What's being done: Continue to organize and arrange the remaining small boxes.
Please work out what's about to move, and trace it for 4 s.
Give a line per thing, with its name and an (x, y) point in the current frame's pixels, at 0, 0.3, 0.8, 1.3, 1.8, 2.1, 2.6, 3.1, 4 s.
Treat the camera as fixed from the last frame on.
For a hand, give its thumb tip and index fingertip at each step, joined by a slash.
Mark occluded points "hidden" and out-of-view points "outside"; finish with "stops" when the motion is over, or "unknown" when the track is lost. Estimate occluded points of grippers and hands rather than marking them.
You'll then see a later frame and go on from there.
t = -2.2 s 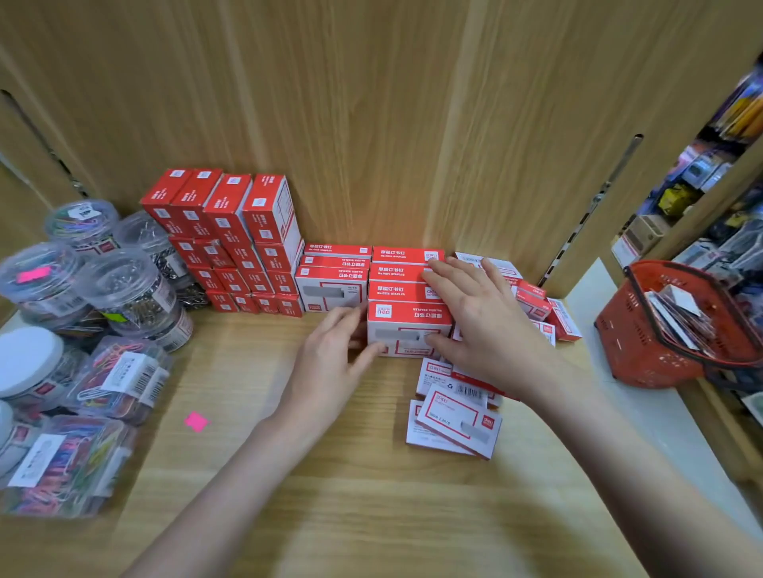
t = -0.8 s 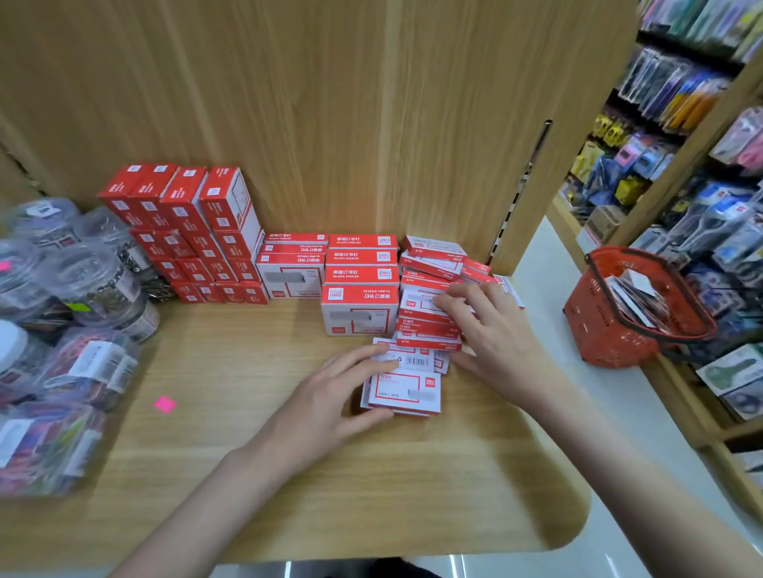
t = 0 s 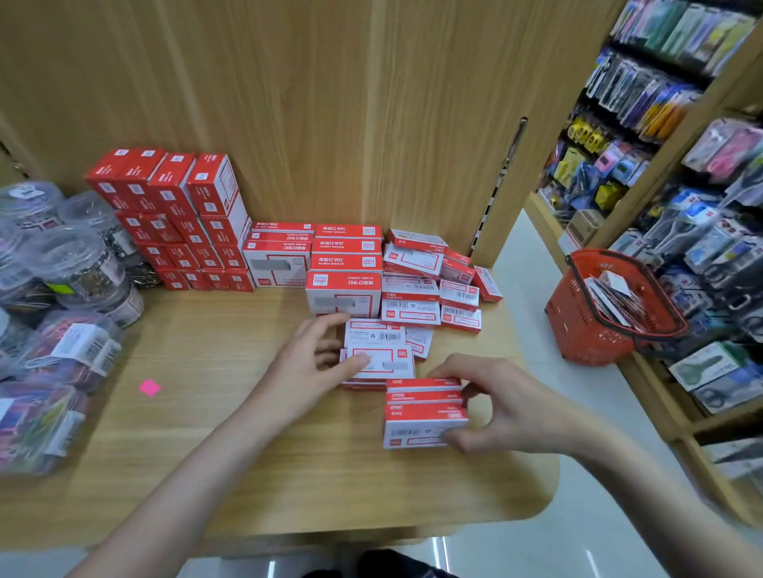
bunch of red staple boxes: (424, 414) (412, 412) (403, 432) (394, 419) (390, 407) (401, 409) (420, 417) (398, 408) (383, 413)
stack of red and white staple boxes: (378, 366) (377, 369) (374, 390) (371, 382) (382, 367) (393, 373) (410, 382) (398, 377) (390, 379)
red and white staple box: (374, 335) (375, 339) (376, 349) (370, 342) (370, 342) (370, 342) (385, 355) (393, 351) (394, 350)
red and white staple box: (418, 341) (418, 341) (418, 341) (418, 341) (418, 341) (418, 341) (418, 341) (418, 341) (402, 336)
left hand: (369, 361)/(356, 317) (366, 370)/(361, 328) (374, 402)/(381, 334) (381, 468)/(364, 357) (360, 418)/(362, 346) (328, 353)/(338, 330) (369, 376)/(389, 348) (393, 445)/(393, 331) (376, 446)/(385, 322)
right hand: (440, 435)/(422, 392) (410, 442)/(407, 365) (384, 461)/(387, 383) (375, 447)/(392, 339) (372, 438)/(392, 337) (379, 442)/(388, 343) (400, 452)/(400, 347) (396, 435)/(406, 323) (412, 342)/(408, 343)

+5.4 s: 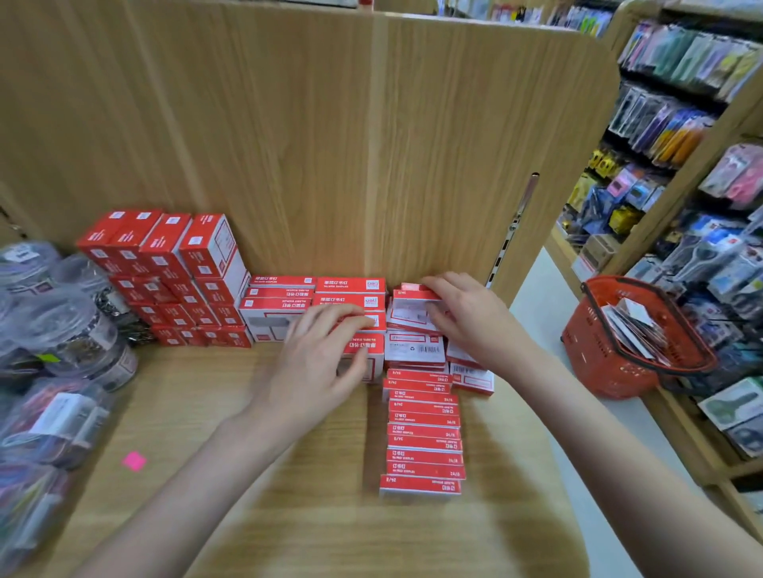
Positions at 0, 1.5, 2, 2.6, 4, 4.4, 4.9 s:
bunch of red staple boxes: (423, 468) (423, 468) (423, 468) (423, 468) (423, 468) (413, 539) (419, 545)
pair of red and white staple boxes: (415, 305) (418, 380) (418, 380) (418, 380) hidden hidden hidden
handful of red and white staple boxes: (415, 347) (415, 347) (414, 329) (415, 319) (439, 453) (419, 512) (423, 505)
left hand: (365, 345)/(365, 325) (375, 452)/(379, 413) (367, 336)/(369, 320) (368, 334)/(372, 320) (399, 532)/(394, 418) (385, 574)/(389, 475) outside/(397, 499)
right hand: (426, 298)/(420, 272) (451, 421)/(457, 389) (433, 364)/(411, 306) (425, 341)/(412, 297) (441, 473)/(433, 409) (428, 571)/(415, 520) (417, 571)/(411, 498)

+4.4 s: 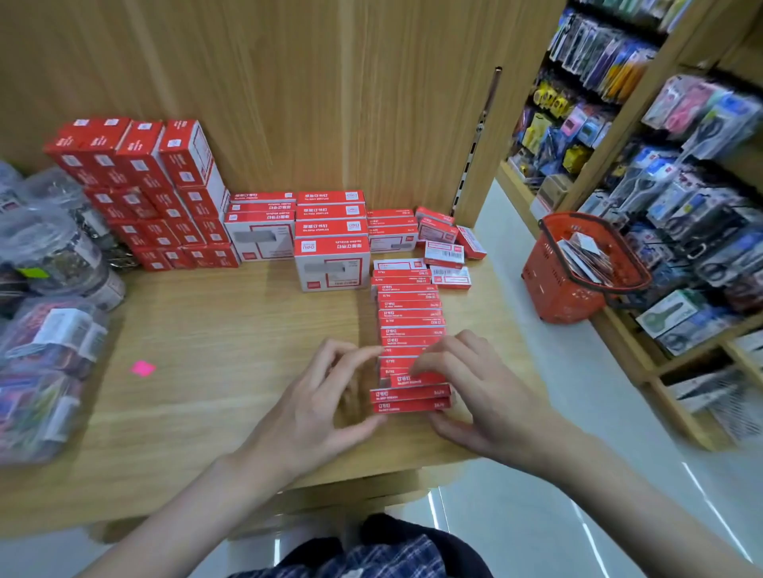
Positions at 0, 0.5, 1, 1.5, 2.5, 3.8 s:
red and white staple box: (398, 265) (398, 265) (398, 265) (398, 265) (417, 244) (397, 240)
left hand: (390, 414)/(385, 343) (391, 428)/(395, 358) (387, 398)/(380, 332) (391, 298)/(391, 270) (370, 319)/(375, 290) (397, 411)/(384, 337)
right hand: (425, 408)/(412, 369) (415, 415)/(406, 362) (432, 383)/(416, 325) (419, 254)/(413, 248) (420, 241)/(420, 234) (415, 409)/(425, 326)

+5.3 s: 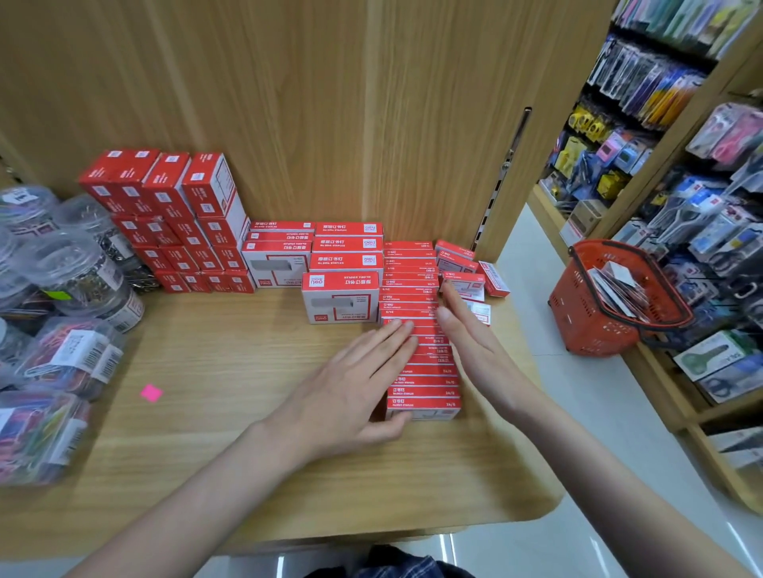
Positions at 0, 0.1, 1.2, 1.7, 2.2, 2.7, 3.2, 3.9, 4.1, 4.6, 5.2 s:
left hand: (413, 406)/(410, 333) (413, 405)/(410, 332) (355, 308)/(366, 236) (355, 306)/(342, 245) (359, 302)/(356, 228) (330, 302)/(293, 230) (320, 312)/(303, 252) (323, 305)/(312, 251) (323, 308)/(309, 250) (366, 300)/(352, 251) (350, 306)/(348, 251)
right hand: (432, 306)/(430, 278) (430, 298)/(421, 268) (415, 277)/(413, 244) (390, 274)/(372, 242) (396, 256)/(383, 227) (377, 251)/(370, 219) (389, 259)/(359, 231) (380, 280)/(366, 236) (378, 281)/(367, 237) (431, 291)/(416, 257) (412, 270)/(406, 259)

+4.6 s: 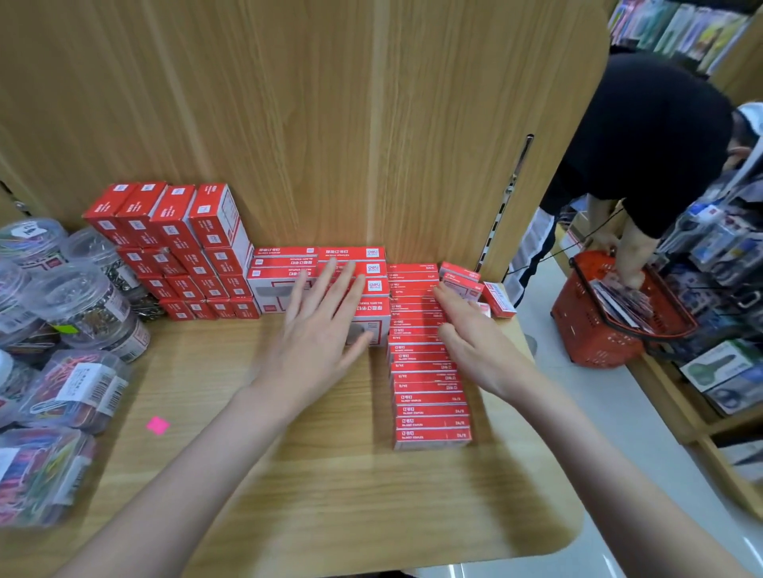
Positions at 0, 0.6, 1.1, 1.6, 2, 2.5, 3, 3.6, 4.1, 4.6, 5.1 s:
left hand: (372, 327)/(357, 276) (356, 332)/(353, 276) (364, 324)/(355, 274) (372, 353)/(351, 281) (367, 345)/(355, 279) (382, 402)/(381, 352) (394, 403)/(401, 333) (385, 409)/(382, 335) (399, 451)/(384, 362) (411, 442)/(392, 369) (413, 447)/(385, 358)
right hand: (438, 317)/(421, 282) (418, 296)/(411, 283) (434, 299)/(424, 265) (434, 311)/(425, 277) (440, 309)/(433, 268) (443, 361)/(435, 305) (450, 376)/(446, 318) (456, 361)/(458, 303) (450, 400)/(454, 345) (428, 443)/(443, 352) (433, 446)/(453, 353)

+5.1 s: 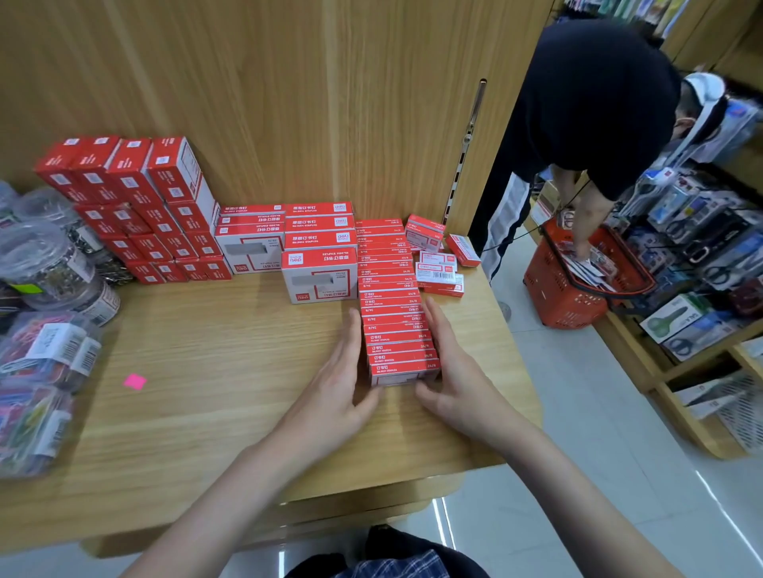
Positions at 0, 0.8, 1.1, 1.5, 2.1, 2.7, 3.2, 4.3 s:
bunch of small red boxes: (424, 232) (425, 230) (445, 226) (440, 285) (447, 304) (443, 304) (442, 295) (442, 295)
small white and red box: hidden hidden (438, 257) (438, 257) (438, 257) (438, 257) (438, 257) (433, 232)
left hand: (387, 383)/(356, 301) (405, 301)/(401, 275) (402, 304)/(397, 281) (400, 304)/(397, 281) (400, 305)/(393, 282) (401, 306)/(394, 283) (429, 263)/(428, 243) (414, 251)/(400, 263)
right hand: (405, 381)/(421, 295) (417, 242)/(425, 205) (440, 235)/(442, 222) (432, 294)/(429, 271) (441, 312)/(434, 278) (435, 316)/(427, 272) (465, 236)/(468, 230) (437, 248)/(439, 232)

